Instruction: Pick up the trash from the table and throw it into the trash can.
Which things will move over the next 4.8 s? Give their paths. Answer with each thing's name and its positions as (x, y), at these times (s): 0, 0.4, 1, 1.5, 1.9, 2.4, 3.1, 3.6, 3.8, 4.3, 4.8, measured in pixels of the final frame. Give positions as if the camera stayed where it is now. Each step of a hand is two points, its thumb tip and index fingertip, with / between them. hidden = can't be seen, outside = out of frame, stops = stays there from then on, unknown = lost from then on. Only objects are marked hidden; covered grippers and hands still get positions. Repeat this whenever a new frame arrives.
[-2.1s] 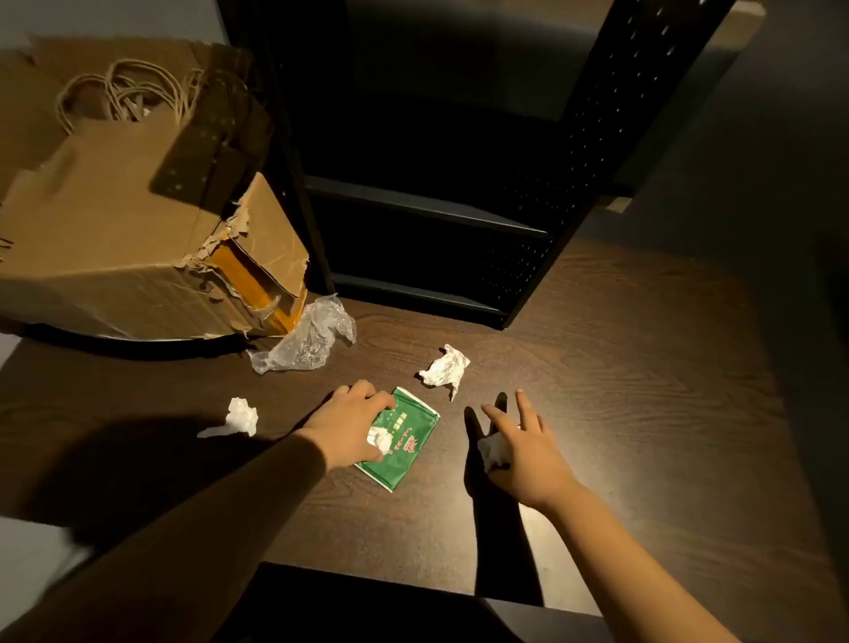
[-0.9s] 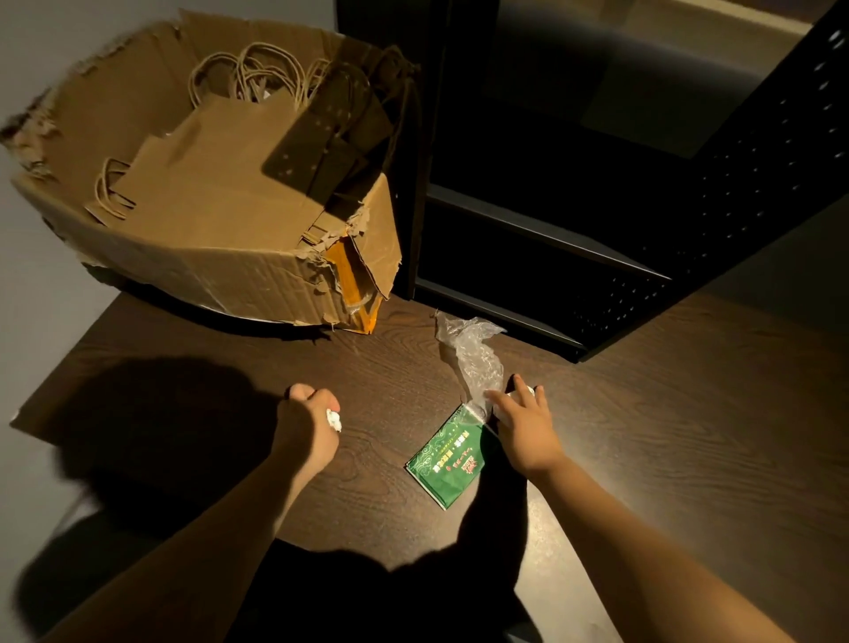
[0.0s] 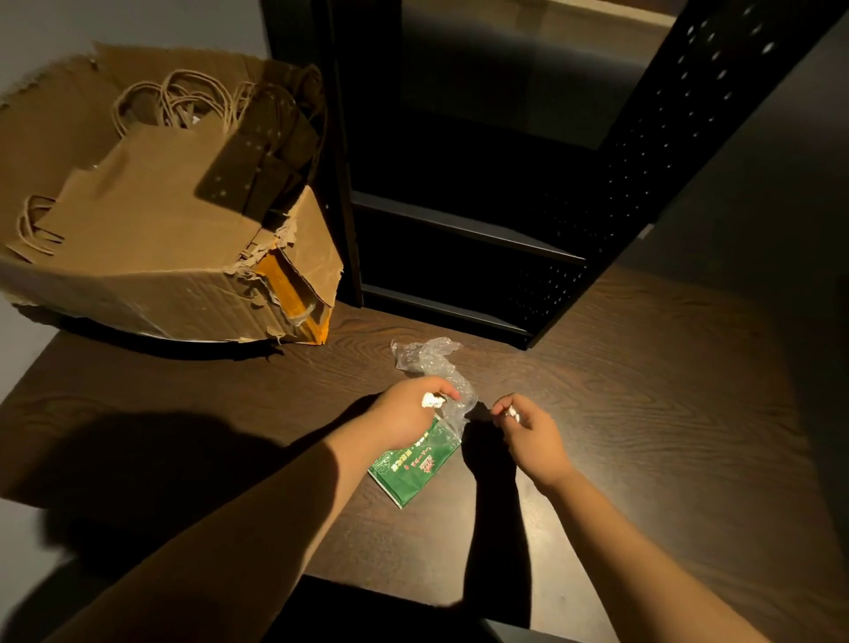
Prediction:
crumpled white tissue: (432, 400) (414, 407) (386, 417) (407, 433) (408, 430) (382, 440) (381, 458) (470, 448) (529, 466) outside outside
clear plastic wrap: (435, 366) (435, 366) (435, 366) (441, 408) (439, 399) (477, 398) (449, 465) (563, 489) (623, 527) outside outside
green packet: (415, 461) (415, 461) (415, 461) (415, 461) (415, 461) (415, 461) (423, 451) (530, 426) (598, 460) outside outside
left hand: (422, 408)/(459, 398) (461, 384)/(490, 387) (394, 374)/(398, 375) (438, 394)/(441, 399) (432, 375)/(451, 402) (403, 401)/(418, 397) (418, 435)/(412, 419) (503, 421)/(498, 422) (550, 437)/(546, 444) (750, 511)/(785, 535) outside
right hand: (505, 420)/(492, 421) (468, 383)/(437, 374) (433, 405)/(431, 391) (444, 401)/(440, 385) (432, 368)/(428, 384) (500, 370)/(492, 394) (436, 453)/(440, 450) (543, 440)/(544, 442) (590, 472)/(584, 454) (817, 574)/(819, 578) outside

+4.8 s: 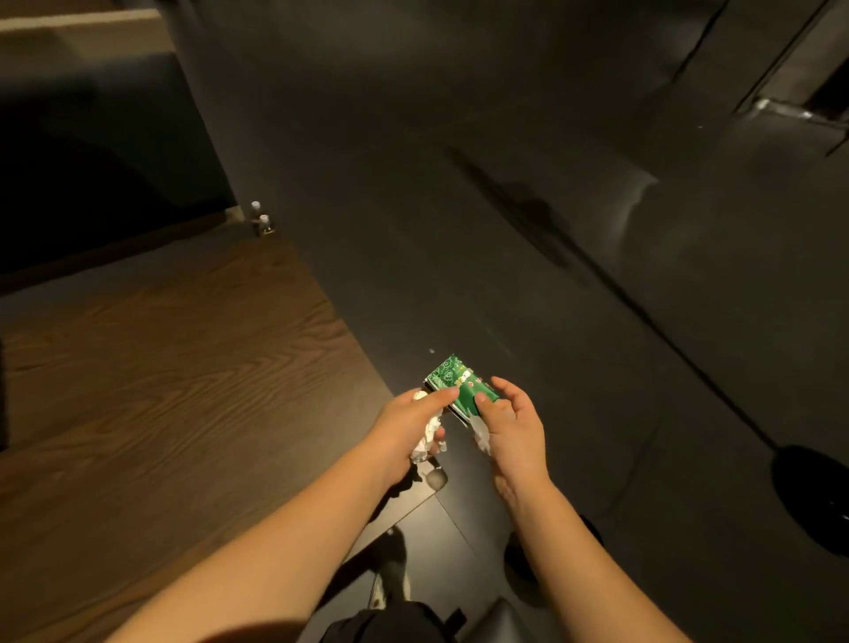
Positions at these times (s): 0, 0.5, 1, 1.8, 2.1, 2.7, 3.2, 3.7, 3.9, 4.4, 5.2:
crumpled white tissue: (426, 435) (471, 405) (524, 459) (588, 493) (582, 511) (568, 546) (548, 540) stops
clear plastic wrap: (480, 434) (567, 449) (627, 513) (632, 549) (622, 558) (606, 571) (605, 568) (600, 544) stops
green packet: (460, 387) (525, 404) (573, 471) (605, 517) (597, 534) (554, 554) stops
clear plastic bottle with white cap: (436, 477) (436, 477) (436, 477) (436, 477) (436, 477) (436, 477) (436, 477) (436, 477) (436, 477) (499, 481) (539, 484)
left hand: (458, 394)/(452, 402) (504, 405)/(510, 404) (544, 444)/(569, 456) (604, 506)/(604, 505) (592, 522)/(591, 525) (573, 534)/(572, 535) (568, 533)/(571, 522) (562, 517)/(556, 500) (557, 511)/(560, 490) (532, 483)/(556, 474) (539, 484)/(544, 478)
right hand: (478, 395)/(487, 378) (521, 414)/(518, 416) (593, 473)/(577, 468) (612, 527)/(613, 534) (607, 544)/(616, 547) (595, 562)/(591, 573) (594, 563)/(588, 563) (599, 540)/(590, 545) (594, 534)/(592, 540) (574, 520)/(581, 513) (571, 530)/(578, 524)

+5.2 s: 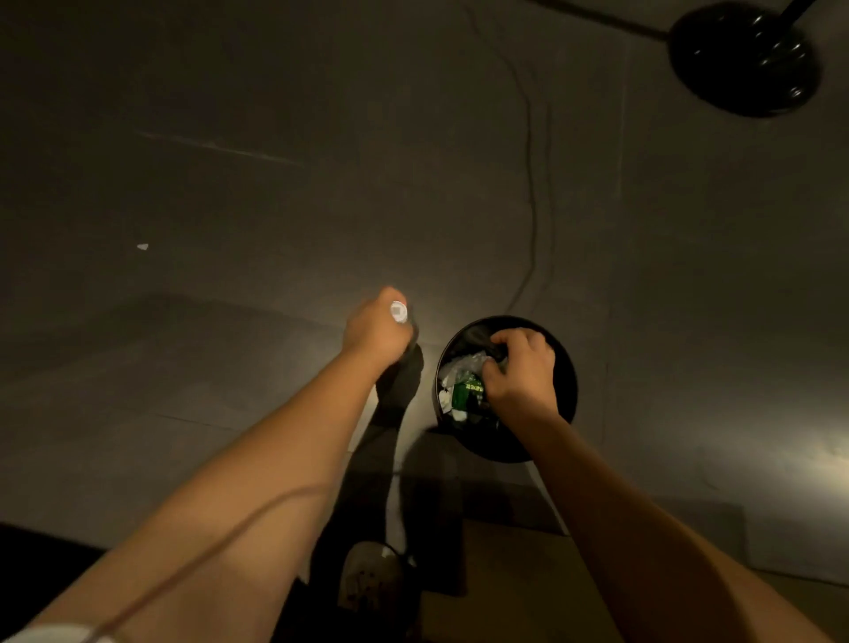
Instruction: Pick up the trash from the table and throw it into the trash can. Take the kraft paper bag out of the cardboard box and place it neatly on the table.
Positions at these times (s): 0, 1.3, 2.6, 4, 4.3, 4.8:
clear plastic bottle with white cap: (401, 323) (545, 375) (453, 490) hidden hidden hidden
left hand: (401, 324)/(402, 308) (569, 404)/(553, 315) (357, 356)/(360, 172) unknown
right hand: (487, 359)/(494, 336) (520, 411)/(564, 335) (450, 434)/(522, 177) unknown

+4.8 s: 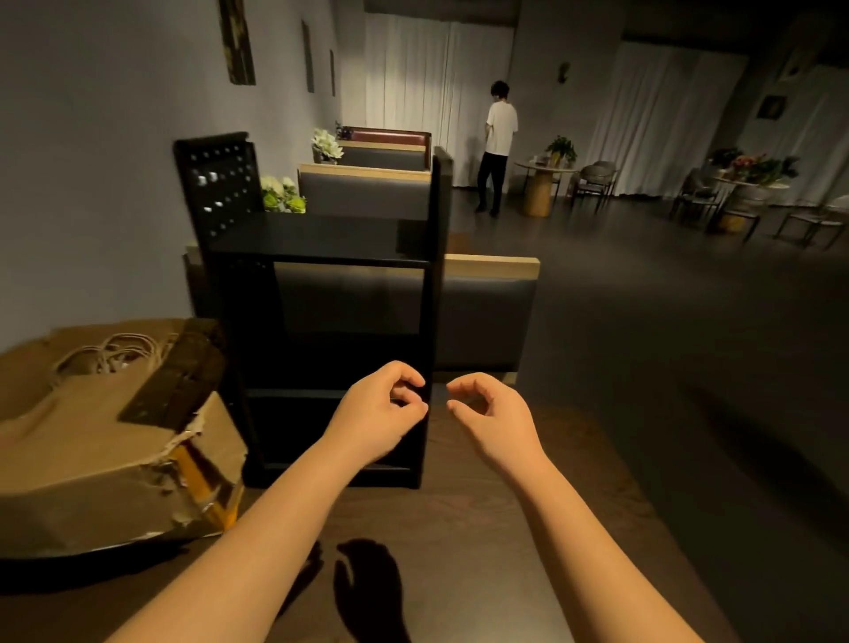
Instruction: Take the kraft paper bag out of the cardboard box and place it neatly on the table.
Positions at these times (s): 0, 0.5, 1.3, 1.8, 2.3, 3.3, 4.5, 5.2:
stack of kraft paper bags: (93, 424) (93, 424) (93, 424) (93, 424) (74, 429) (69, 428) (18, 359) (28, 374)
left hand: (425, 402)/(426, 383) (262, 373)/(265, 370) (134, 344)/(140, 343) (40, 360)/(41, 357) (70, 406)/(67, 387) (35, 395)/(35, 382) outside outside
right hand: (449, 401)/(445, 386) (281, 370)/(274, 361) (140, 352)/(131, 353) (86, 365)/(76, 364) (128, 403)/(173, 394) (114, 420)/(136, 426) (157, 376)/(154, 383) (162, 361)/(155, 359)

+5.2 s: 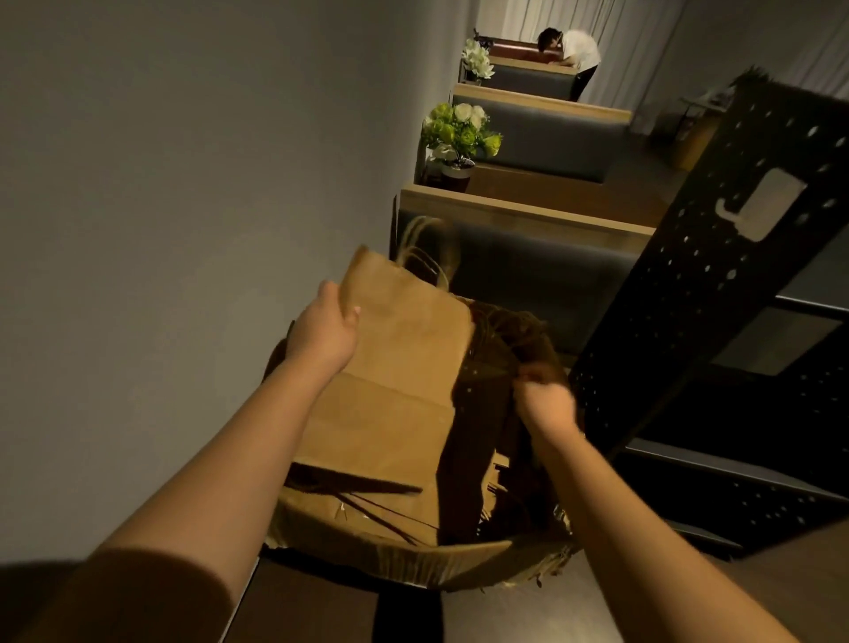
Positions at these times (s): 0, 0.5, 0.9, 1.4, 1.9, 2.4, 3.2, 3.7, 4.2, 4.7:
stack of kraft paper bags: (387, 378) (390, 376) (438, 361) (503, 323) (848, 557) (710, 551) (468, 448) (490, 425) (605, 530) outside
plain kraft paper bag: hidden hidden hidden hidden hidden hidden (369, 406) (377, 363) (451, 389) hidden
left hand: (354, 300)/(342, 299) (349, 303)/(340, 294) (377, 300)/(368, 293) (424, 264)/(405, 234) (633, 425)/(608, 409) (444, 387)/(456, 396) (357, 436)/(350, 427) (374, 404)/(386, 354) (470, 435)/(452, 398) (610, 592)/(599, 557)
right hand: (517, 382)/(510, 379) (473, 415)/(472, 411) (524, 346)/(508, 347) (571, 327)/(585, 291) (846, 521)/outside (748, 499)/(767, 457) (518, 404)/(545, 401) (552, 400)/(555, 390) (646, 467)/(660, 418) outside/(756, 601)

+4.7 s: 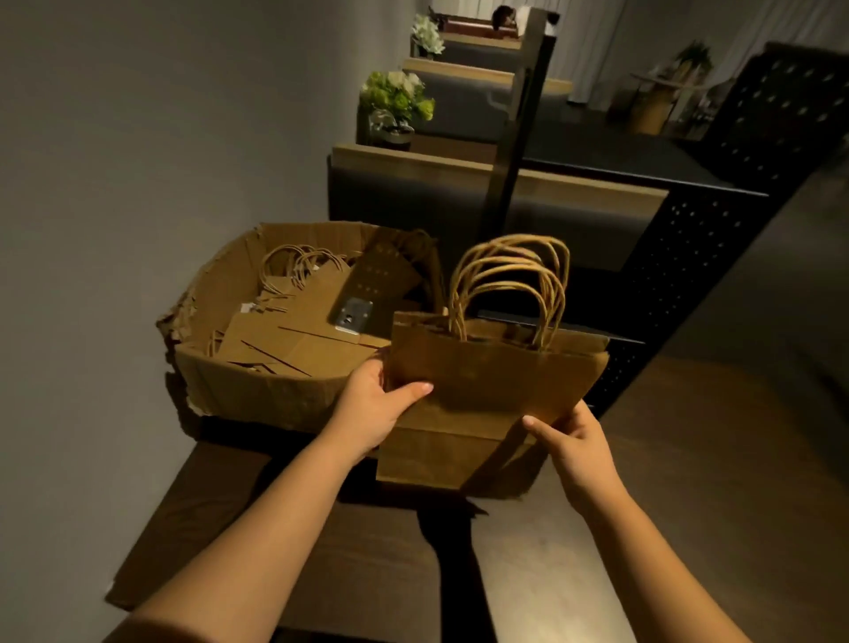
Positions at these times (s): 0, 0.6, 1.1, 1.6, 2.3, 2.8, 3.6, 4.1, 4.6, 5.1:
stack of kraft paper bags: (480, 404) (495, 467) (504, 472) (490, 557) (477, 546) (479, 547) (501, 514) stops
kraft paper bag with white label: (348, 298) (348, 298) (348, 298) (348, 298) (348, 298) (348, 298) (348, 298) (356, 305) (365, 320) (382, 313)
plain kraft paper bag: (281, 342) (281, 342) (281, 342) (281, 342) (281, 342) (281, 342) (281, 342) (281, 342) (295, 362) (303, 344)
left hand: (427, 383)/(419, 360) (454, 452)/(439, 448) (470, 452)/(451, 439) (463, 508)/(445, 497) (441, 490)/(422, 479) (442, 494)/(420, 482) (381, 313)/(391, 316) (270, 305)/(273, 309) (266, 310)/(271, 313) (275, 314)/(264, 298)
right hand: (526, 416)/(534, 386) (548, 472)/(554, 447) (562, 486)/(565, 466) (547, 548)/(552, 552) (543, 509)/(544, 510) (542, 538)/(548, 530) (406, 314)/(401, 318) (352, 330)/(353, 326) (358, 333)/(376, 309) (380, 294)/(385, 290)

